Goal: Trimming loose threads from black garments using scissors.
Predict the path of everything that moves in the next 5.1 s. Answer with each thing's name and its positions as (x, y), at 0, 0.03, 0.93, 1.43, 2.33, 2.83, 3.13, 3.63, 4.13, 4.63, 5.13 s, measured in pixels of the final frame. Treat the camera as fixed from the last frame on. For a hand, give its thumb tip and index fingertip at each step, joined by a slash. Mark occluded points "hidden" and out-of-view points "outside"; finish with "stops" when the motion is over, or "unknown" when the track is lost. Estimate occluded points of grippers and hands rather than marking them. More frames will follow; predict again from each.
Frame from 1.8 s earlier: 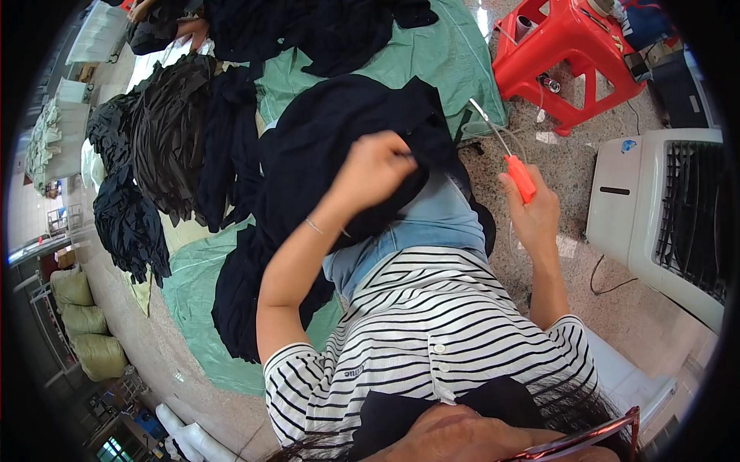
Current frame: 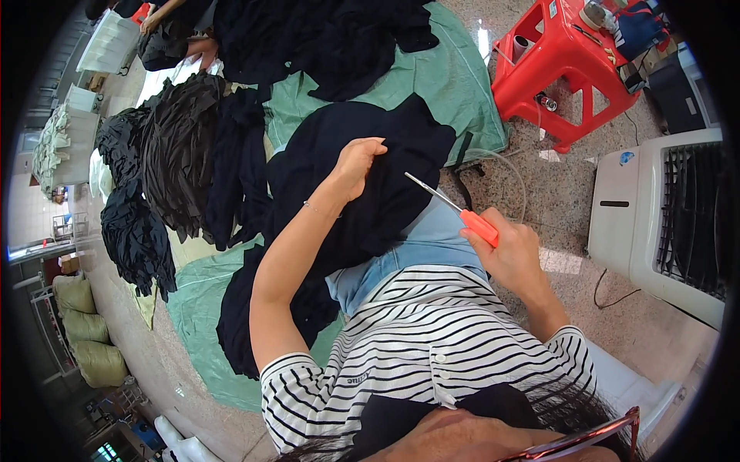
orange-handled thread trimmer: (461, 213) (461, 212) (544, 166) (510, 126) (490, 148) (441, 116) (437, 132) (444, 49) (461, 166) (449, 193) (443, 193)
black garment: (358, 179) (358, 179) (313, 193) (220, 325) (247, 290) stops
black garment: hidden hidden hidden (390, 189) (401, 189) (387, 211) (388, 216) (361, 165) (346, 182) stops
left hand: (384, 145)/(391, 143) (383, 144)/(391, 142) (202, 233)/(225, 158) (142, 404)/(138, 391) (373, 216)/(352, 188) (324, 260)/(314, 222) (328, 268)/(300, 233) (324, 225)/(307, 193) (395, 163)/(399, 152) (386, 165)/(387, 160) (381, 161)/(378, 156)
right hand: (465, 231)/(483, 224) (464, 230)/(483, 224) (534, 181)/(542, 183) (505, 145)/(513, 134) (483, 164)/(495, 162) (435, 134)/(443, 127) (436, 158)/(439, 134) (444, 72)/(453, 46) (458, 186)/(467, 160) (451, 209)/(466, 200) (446, 210)/(465, 205)

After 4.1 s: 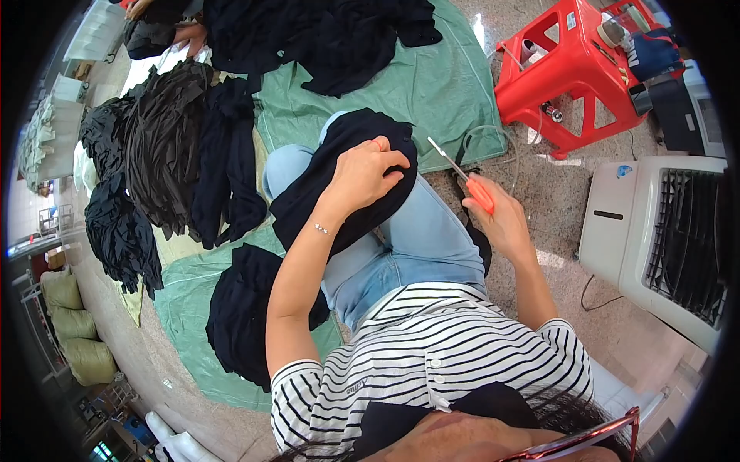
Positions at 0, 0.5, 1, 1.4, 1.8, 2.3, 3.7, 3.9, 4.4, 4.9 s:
orange-handled thread trimmer: (468, 180) (454, 209) (448, 208) (468, 186) (449, 182) (470, 170) (426, 180) (420, 189) (438, 182) (463, 166)
left hand: (398, 173)/(403, 162) (388, 174)/(389, 168) (383, 170)/(380, 164) (394, 149)/(398, 142) (388, 148)/(389, 141) (329, 95)/(326, 84) (369, 120)/(356, 123) (370, 123)/(357, 125) (368, 149)/(367, 145) (360, 128)/(349, 125)
right hand: (464, 202)/(474, 174) (456, 227)/(471, 216) (451, 227)/(469, 220) (467, 204)/(484, 200) (451, 201)/(471, 200) (468, 187)/(483, 188) (428, 200)/(449, 195) (428, 207)/(447, 200) (441, 202)/(461, 198) (460, 187)/(476, 185)

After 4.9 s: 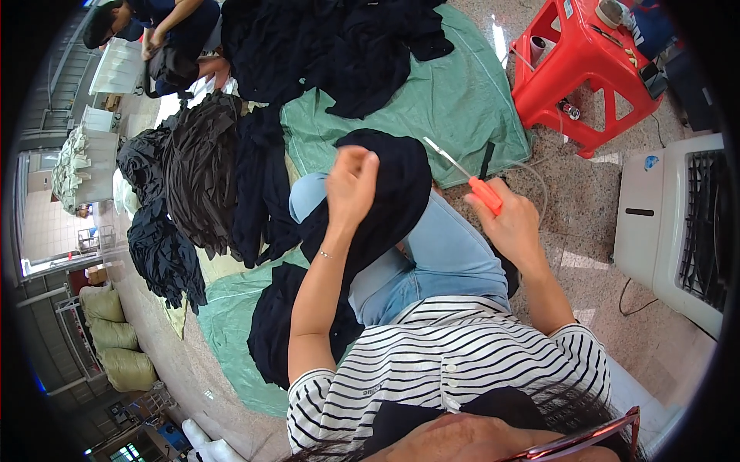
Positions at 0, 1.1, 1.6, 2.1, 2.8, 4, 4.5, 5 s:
orange-handled thread trimmer: (471, 179) (487, 133) (466, 135) hidden hidden hidden (508, 177) (524, 167)
black garment: (379, 202) (227, 411) (276, 369) stops
bundle of black garments: (261, 185) (261, 185) (261, 185) (261, 185) (265, 185) (261, 201) (220, 298) (339, 232)
left hand: (371, 152)/(361, 150) (213, 436)/(204, 438) (256, 349)/(244, 345) (261, 170)/(227, 167) (267, 150)/(243, 138) (268, 163)/(254, 163) (214, 304)/(208, 289) (360, 236)/(300, 185)
right hand: (468, 200)/(487, 196) (476, 147)/(489, 138) (461, 149)/(472, 139) (482, 149)/(483, 154) (453, 152)/(459, 150) (365, 143)/(366, 133) (502, 187)/(515, 186) (514, 175)/(523, 172)

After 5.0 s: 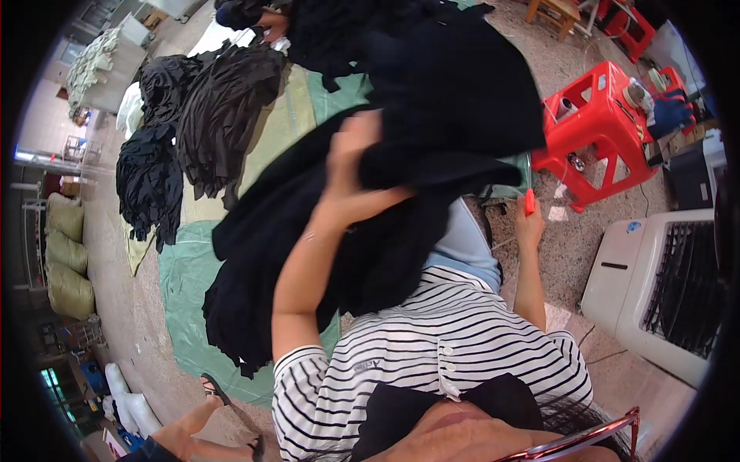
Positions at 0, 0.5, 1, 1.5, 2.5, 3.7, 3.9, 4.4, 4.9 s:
orange-handled thread trimmer: (530, 194) (521, 202) (533, 186) (690, 262) (499, 214) (495, 216) (494, 213) (484, 209) (509, 227)
bundle of black garments: (387, 173) (403, 196) (406, 195) (401, 151) stops
black buttoned garment: hidden hidden (442, 236) (526, 270) (418, 204) (423, 207) (418, 207) (416, 207) (414, 214)
left hand: (406, 182)/(381, 115) (390, 274)/(382, 251) (417, 269)/(421, 246) (385, 305)/(388, 277) (432, 184)/(440, 176) (443, 162)/(448, 155) (440, 162)/(446, 156) (437, 163)/(439, 156) (450, 205)/(449, 189)
right hand: (520, 197)/(526, 199) (510, 206)/(512, 208) (510, 198)/(519, 189) (676, 245)/(689, 235) (497, 236)/(506, 195) (492, 230)/(506, 228) (490, 228)/(507, 230) (481, 225)/(501, 228) (503, 241)/(517, 240)

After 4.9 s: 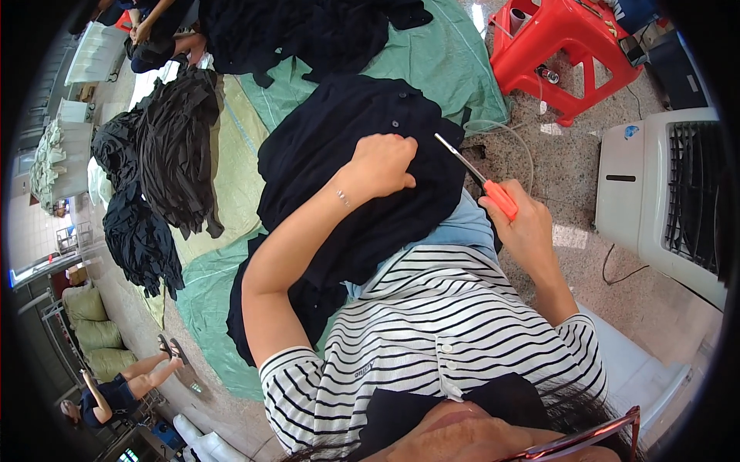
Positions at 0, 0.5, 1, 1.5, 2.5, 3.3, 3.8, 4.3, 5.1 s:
orange-handled thread trimmer: (484, 182) (465, 211) (459, 214) (458, 213) (531, 165) (526, 109) (481, 88) (491, 113) (480, 111)
black buttoned garment: (376, 196) (378, 197) (374, 194) (376, 190) (391, 178) (235, 338) (235, 386) (259, 309) (259, 309)
left hand: (412, 174)/(407, 156) (402, 180)/(396, 162) (405, 162)/(390, 162) (406, 155)/(392, 158) (424, 94)/(417, 86) (165, 421)/(158, 412) outside (265, 242)/(264, 240) (381, 239)/(351, 214)
right hand: (482, 201)/(500, 195) (467, 231)/(484, 221) (462, 232)/(483, 224) (462, 232)/(483, 226) (522, 177)/(534, 183) (519, 125)/(524, 117) (475, 101)/(485, 97) (487, 128)/(496, 119) (473, 123)/(479, 117)

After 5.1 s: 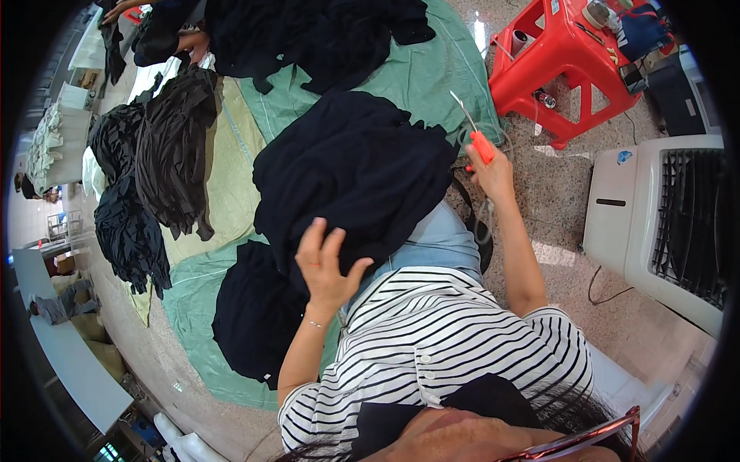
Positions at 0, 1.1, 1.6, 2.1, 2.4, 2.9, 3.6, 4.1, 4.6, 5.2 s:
orange-handled thread trimmer: (475, 133) outside (452, 123) (436, 179) (423, 182) (422, 147) (406, 147) (407, 144) (464, 179) (466, 202)
black buttoned garment: (376, 208) (209, 187) (341, 188) (348, 190) (346, 191) (348, 189) (346, 186) (349, 185) (351, 193) (354, 195)
left hand: (369, 256)/(341, 231) (123, 270)/(103, 264) (316, 290)/(304, 273) (360, 161)/(360, 150) (355, 161)/(353, 152) (347, 130)/(344, 122) (346, 131)/(341, 120) (347, 132)/(340, 128) (388, 176)/(379, 162) (401, 171)/(398, 161)
right hand: (467, 144)/(474, 138) outside (456, 142)/(459, 102) (443, 202)/(454, 175) (432, 201)/(456, 191) (429, 166)/(447, 156) (414, 167)/(443, 160) (414, 164)/(437, 157) (464, 198)/(482, 192) (467, 221)/(484, 216)

